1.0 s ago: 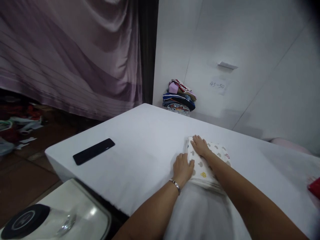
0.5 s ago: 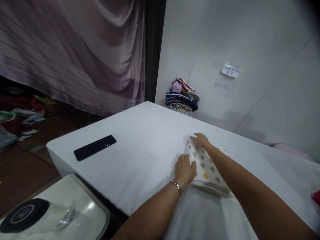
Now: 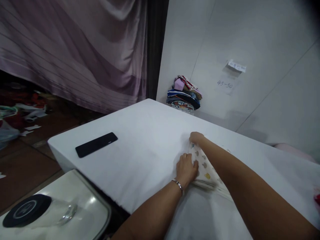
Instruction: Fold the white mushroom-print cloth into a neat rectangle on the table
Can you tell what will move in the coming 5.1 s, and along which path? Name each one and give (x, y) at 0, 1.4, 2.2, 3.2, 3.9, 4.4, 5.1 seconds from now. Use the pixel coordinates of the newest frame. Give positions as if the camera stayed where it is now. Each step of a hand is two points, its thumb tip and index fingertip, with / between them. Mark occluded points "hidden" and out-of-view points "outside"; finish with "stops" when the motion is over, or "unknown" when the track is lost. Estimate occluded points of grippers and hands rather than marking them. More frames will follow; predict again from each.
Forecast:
white mushroom-print cloth: (208, 169) (212, 162) (212, 162) (211, 161) (215, 164) (216, 163) (219, 165)
left hand: (196, 162)/(193, 157) (194, 158)/(191, 157) (192, 157)/(189, 152) (191, 157)/(190, 155) (197, 160)/(195, 155) (208, 177)/(208, 175) (209, 177)/(211, 179)

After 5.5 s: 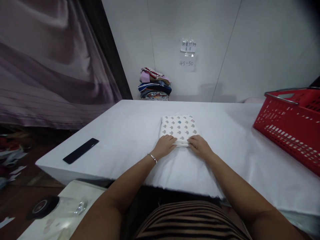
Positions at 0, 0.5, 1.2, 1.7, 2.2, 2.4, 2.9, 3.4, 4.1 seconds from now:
left hand: (176, 145)/(178, 142) (177, 141)/(176, 142) (177, 142)/(176, 141) (178, 142)/(178, 141) (178, 143)/(180, 139) (178, 144)/(180, 140) (181, 140)/(180, 136) (178, 137)/(177, 133) unknown
right hand: (190, 144)/(186, 142) (191, 142)/(187, 140) (191, 142)/(188, 140) (194, 142)/(190, 138) (197, 139)/(192, 137) (197, 142)/(191, 138) (200, 143)/(193, 140) (198, 136)/(198, 132) (183, 152)/(179, 145)

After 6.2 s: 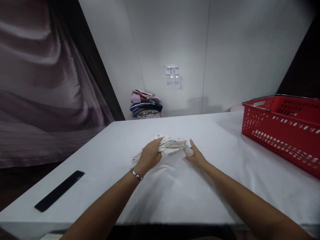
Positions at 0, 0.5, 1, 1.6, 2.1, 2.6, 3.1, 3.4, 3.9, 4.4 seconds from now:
white mushroom-print cloth: (163, 147) (161, 144) (187, 159) (188, 160) (184, 160) (183, 160) (186, 160) (187, 160) (191, 160) (189, 162)
left hand: (156, 152)/(162, 139) (149, 134)/(146, 121) (161, 145)/(162, 148) (167, 154)/(162, 157) (167, 156)/(168, 162) (164, 154)/(166, 154) (166, 149)/(164, 148) (165, 148)/(165, 149) (165, 147)/(166, 147) (163, 148)/(164, 150)
right hand: (186, 157)/(190, 140) (191, 141)/(193, 137) (197, 135)/(199, 133) (200, 149)/(205, 143) (176, 153)/(176, 153) (170, 150)/(171, 152) (168, 150)/(170, 151) (166, 150)/(168, 152) (192, 138)/(194, 136) (189, 139)/(190, 137)

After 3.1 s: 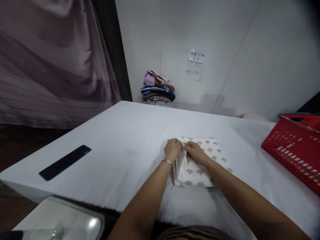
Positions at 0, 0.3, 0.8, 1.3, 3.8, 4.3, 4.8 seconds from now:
right hand: (184, 146)/(185, 148) (182, 147)/(183, 148) (208, 139)/(209, 137) (205, 139)/(204, 136) (186, 178)/(183, 169) (186, 185)/(183, 176) (186, 186)/(182, 177)

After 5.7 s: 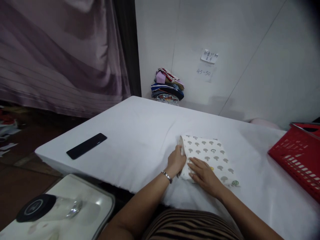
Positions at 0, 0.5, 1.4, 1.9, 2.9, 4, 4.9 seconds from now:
left hand: (184, 154)/(182, 147) (183, 149)/(182, 147) (182, 148)/(181, 149) (182, 142)/(182, 144) (181, 139)/(181, 140) (179, 137)/(180, 140) (183, 145)/(180, 140)
right hand: (192, 172)/(187, 163) (188, 156)/(186, 146) (190, 158)/(187, 150) (188, 145)/(185, 137) (186, 143)/(182, 136) (185, 150)/(181, 143) (190, 166)/(184, 156)

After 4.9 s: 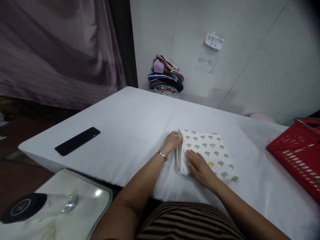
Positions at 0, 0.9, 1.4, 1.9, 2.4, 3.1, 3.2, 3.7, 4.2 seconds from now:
white mushroom-print cloth: (203, 153) (206, 156) (206, 158) (206, 159) (207, 160) (202, 155) stops
left hand: (181, 140)/(179, 136) (179, 155)/(177, 150) (179, 159)/(177, 154) (180, 159)/(179, 161) (182, 156)/(178, 163) (185, 166)/(179, 170) (184, 166)/(179, 170) (183, 164)/(177, 168) (195, 162)/(189, 149)
right hand: (189, 163)/(183, 153) (186, 174)/(181, 162) (186, 177)/(181, 163) (186, 178)/(180, 165) (190, 165)/(182, 161) (179, 130)/(180, 131) (179, 130)/(180, 131) (177, 130)/(179, 131) (192, 138)/(191, 132)

